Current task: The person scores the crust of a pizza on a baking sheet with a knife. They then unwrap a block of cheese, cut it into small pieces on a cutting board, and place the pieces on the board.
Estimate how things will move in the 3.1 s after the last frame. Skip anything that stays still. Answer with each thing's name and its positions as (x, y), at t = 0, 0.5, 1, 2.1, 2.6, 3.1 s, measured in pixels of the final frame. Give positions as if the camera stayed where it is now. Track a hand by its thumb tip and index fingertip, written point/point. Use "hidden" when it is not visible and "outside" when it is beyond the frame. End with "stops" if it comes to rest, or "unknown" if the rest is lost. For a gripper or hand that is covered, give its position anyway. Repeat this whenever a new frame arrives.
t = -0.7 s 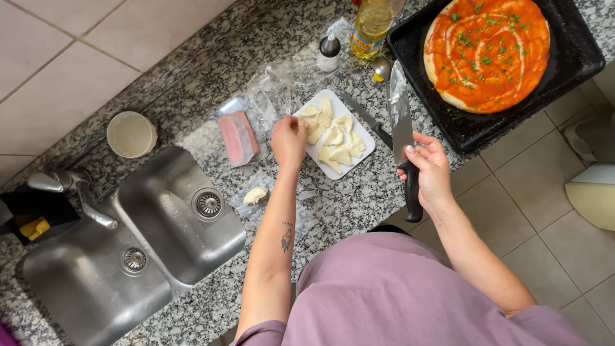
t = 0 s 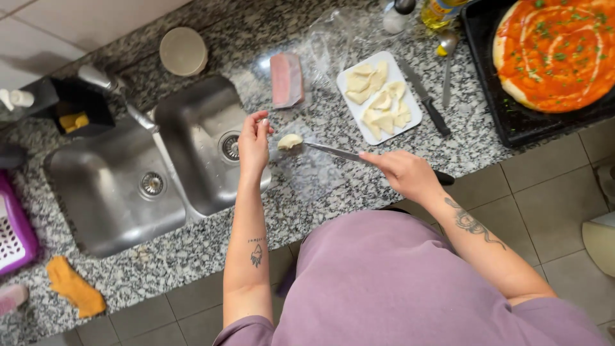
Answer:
large black-handled kitchen knife: (370, 161) (348, 158) (339, 161) (366, 180) (397, 156) (435, 87)
thin slice of white cheese: hidden hidden hidden (325, 132) (361, 112) (348, 95)
left hand: (265, 121)/(267, 113) (290, 137)/(289, 133) (291, 144)/(288, 139) (331, 136)/(326, 120) (367, 117)/(364, 105) (357, 93)/(352, 88)
right hand: (382, 163)/(364, 154) (349, 164)/(322, 155) (343, 165)/(317, 157) (369, 183)/(369, 162) (401, 164)/(403, 142) (439, 101)/(446, 71)

